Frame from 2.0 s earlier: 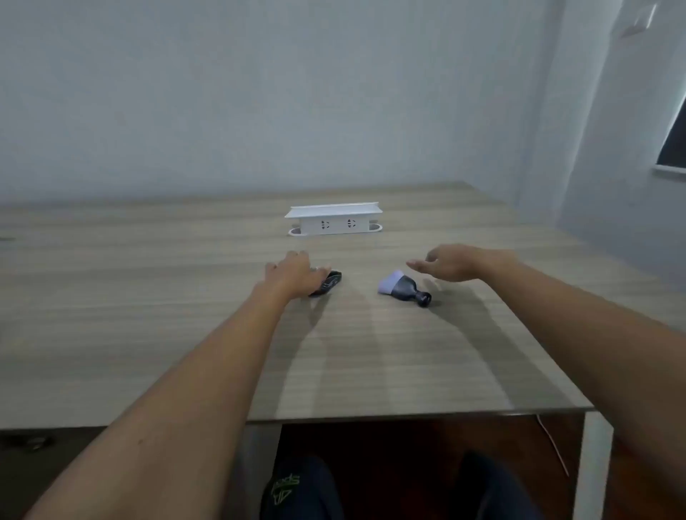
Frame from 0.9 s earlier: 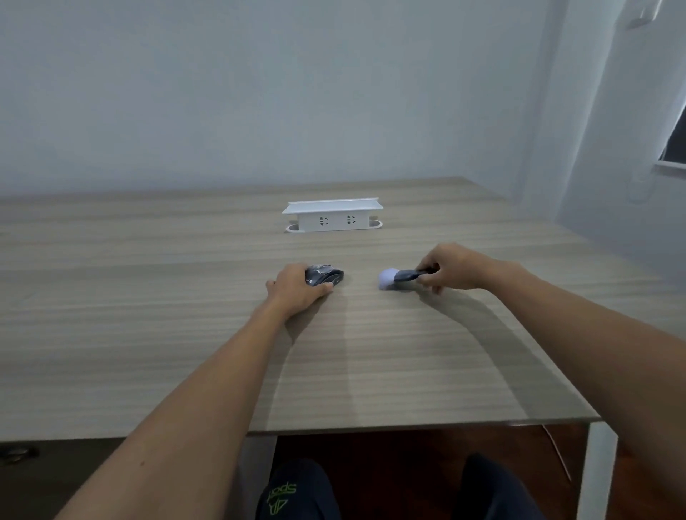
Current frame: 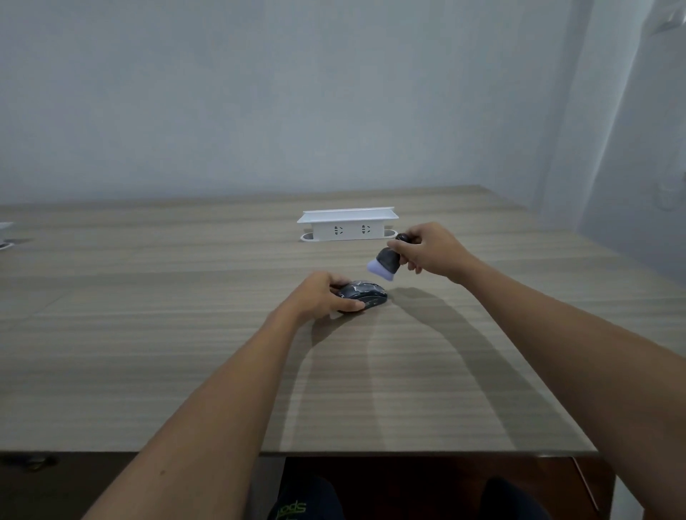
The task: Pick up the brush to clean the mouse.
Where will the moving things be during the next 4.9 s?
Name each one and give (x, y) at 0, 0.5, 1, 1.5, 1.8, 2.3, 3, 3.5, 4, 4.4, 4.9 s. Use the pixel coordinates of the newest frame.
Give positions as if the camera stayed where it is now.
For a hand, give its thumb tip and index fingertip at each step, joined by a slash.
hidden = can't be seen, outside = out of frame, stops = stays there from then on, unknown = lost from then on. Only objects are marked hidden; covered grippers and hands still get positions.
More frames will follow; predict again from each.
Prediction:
black-handled brush with lavender bristles: (388, 258) (390, 270) (399, 274) (394, 273) (372, 266) (371, 267) (395, 274) (389, 274) (398, 277) (392, 273) (399, 278)
right hand: (393, 242)/(401, 255) (389, 255)/(397, 266) (398, 260)/(405, 271) (391, 259)/(400, 269) (374, 252)/(380, 262) (375, 252)/(380, 262) (397, 260)/(402, 270) (390, 259)/(398, 268) (400, 263)/(406, 273) (395, 259)/(399, 270) (400, 264)/(404, 277)

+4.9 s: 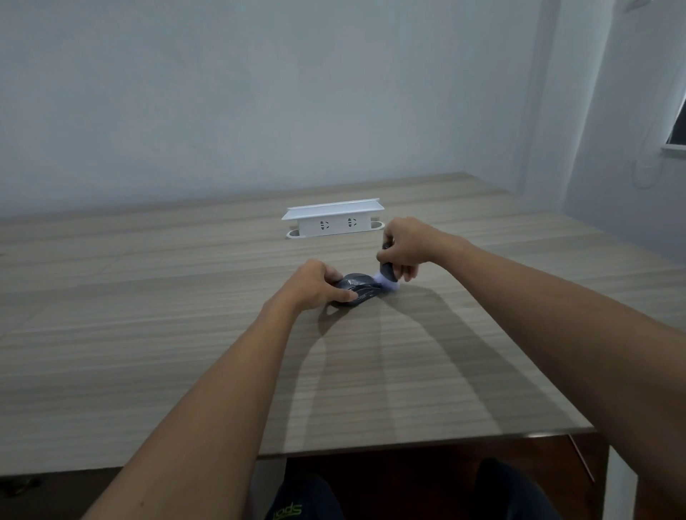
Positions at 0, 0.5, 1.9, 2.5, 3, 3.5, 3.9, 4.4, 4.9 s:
black-handled brush with lavender bristles: (387, 269) (380, 267) (356, 258) (364, 259) (366, 261) (367, 260) (360, 260) (384, 264) (386, 272)
right hand: (387, 255)/(392, 267) (385, 253)/(388, 261) (355, 242)/(363, 252) (359, 245)/(370, 257) (361, 247)/(371, 256) (362, 247)/(372, 255) (357, 246)/(363, 255) (386, 246)/(389, 254) (390, 252)/(391, 263)

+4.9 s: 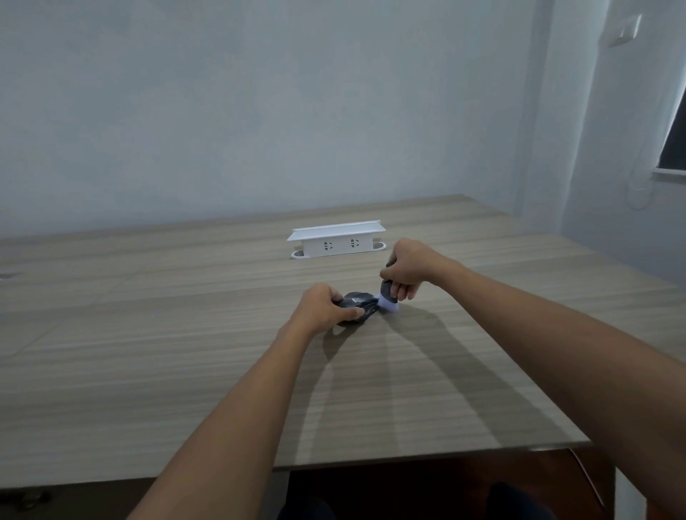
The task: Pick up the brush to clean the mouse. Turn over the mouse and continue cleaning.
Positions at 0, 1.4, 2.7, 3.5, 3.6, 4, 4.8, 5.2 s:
black computer mouse: (356, 308) (372, 310) stops
black-handled brush with lavender bristles: (388, 292) (386, 271) (366, 281) (386, 280) (395, 283) (366, 283) (400, 285) (375, 288)
left hand: (362, 310)/(348, 315) (355, 302)/(347, 288) (374, 321)/(362, 315) (373, 321)/(364, 313) stops
right hand: (391, 272)/(392, 282) (384, 256)/(389, 264) (361, 268)/(369, 278) (383, 267)/(389, 276) (394, 270)/(401, 282) (365, 267)/(372, 281) (400, 270)/(407, 283) (379, 272)/(384, 285)

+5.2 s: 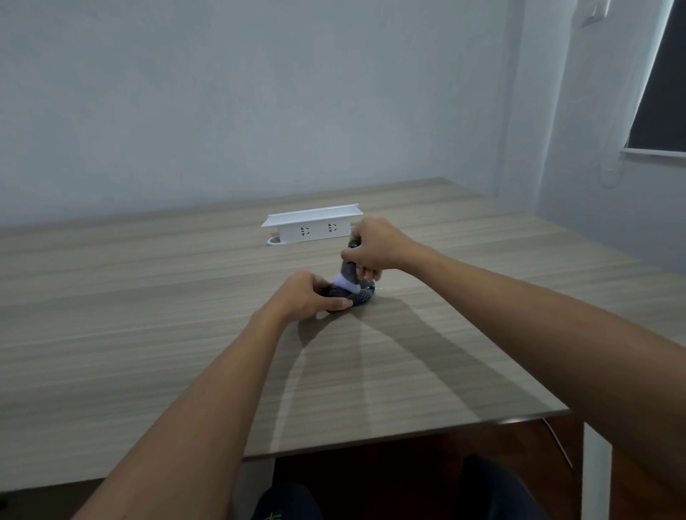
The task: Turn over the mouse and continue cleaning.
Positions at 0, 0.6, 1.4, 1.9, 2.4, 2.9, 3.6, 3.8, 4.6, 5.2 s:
black-handled brush with lavender bristles: (349, 270) (365, 269) (363, 272) (357, 271) (362, 269) (373, 269) (373, 282) (382, 277) (366, 288) (376, 277)
left hand: (351, 303)/(343, 301) (351, 303)/(342, 300) (353, 304)/(342, 303) (353, 305)/(343, 302) (353, 304)/(342, 301) (356, 305)/(342, 303) (345, 288)/(345, 279) (346, 288)/(343, 278) stops
right hand: (354, 254)/(359, 267) (369, 255)/(373, 268) (370, 264)/(371, 281) (363, 264)/(371, 280) (369, 263)/(376, 272) (378, 259)/(382, 266) (379, 283)/(377, 294) (389, 286)/(388, 289) (375, 283)/(374, 293) (380, 287)/(378, 287)

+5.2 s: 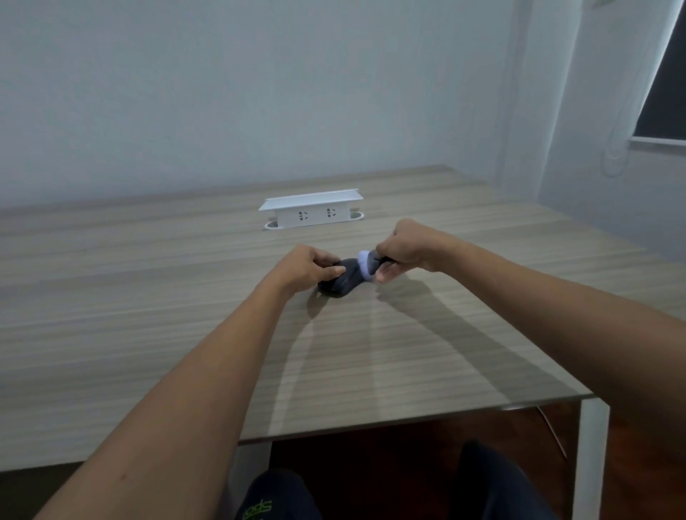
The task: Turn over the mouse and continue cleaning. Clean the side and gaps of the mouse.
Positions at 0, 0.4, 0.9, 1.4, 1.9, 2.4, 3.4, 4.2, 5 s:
black-handled brush with lavender bristles: (376, 262) (362, 275) (357, 281) (360, 276) (372, 256) (368, 247) (379, 248) (369, 255) (355, 267)
left hand: (342, 273)/(337, 262) (339, 273)/(338, 263) (338, 272)/(339, 265) (338, 272)/(338, 263) (339, 271)/(337, 261) (356, 284)/(343, 277) (322, 279)/(349, 261) (337, 259)/(328, 271) (331, 264)/(334, 263)
right hand: (380, 271)/(377, 272) (373, 268)/(369, 279) (365, 271)/(364, 280) (367, 281)/(364, 285) (382, 251)/(379, 263) (370, 237)/(373, 241) (385, 239)/(388, 246) (376, 240)/(375, 252) (367, 258)/(369, 269)

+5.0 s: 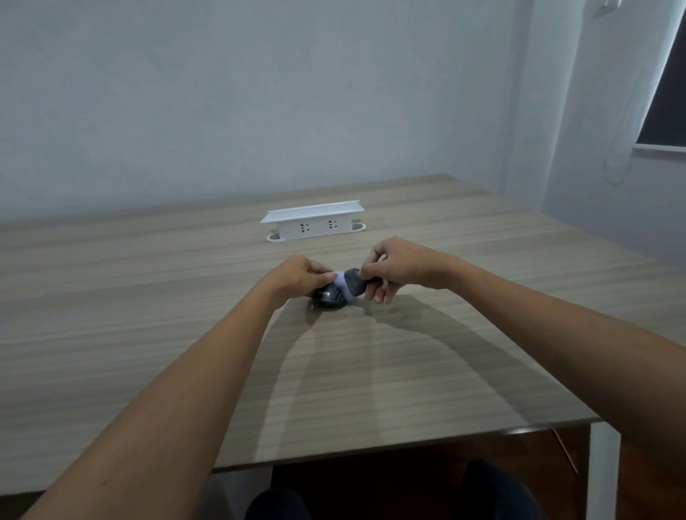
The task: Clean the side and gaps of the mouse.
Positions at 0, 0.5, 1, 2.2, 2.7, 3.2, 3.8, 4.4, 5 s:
black-handled brush with lavender bristles: (355, 282) (357, 290) (352, 294) (360, 283) (351, 286) (342, 289) (358, 279) (360, 278) (352, 280)
right hand: (367, 273)/(368, 284) (369, 285)/(372, 300) (363, 291)/(359, 307) (371, 279)/(370, 279) (363, 279)/(359, 280) (350, 285)/(345, 284) (366, 271)/(360, 272) (367, 270)/(360, 271) (356, 272)/(353, 271)

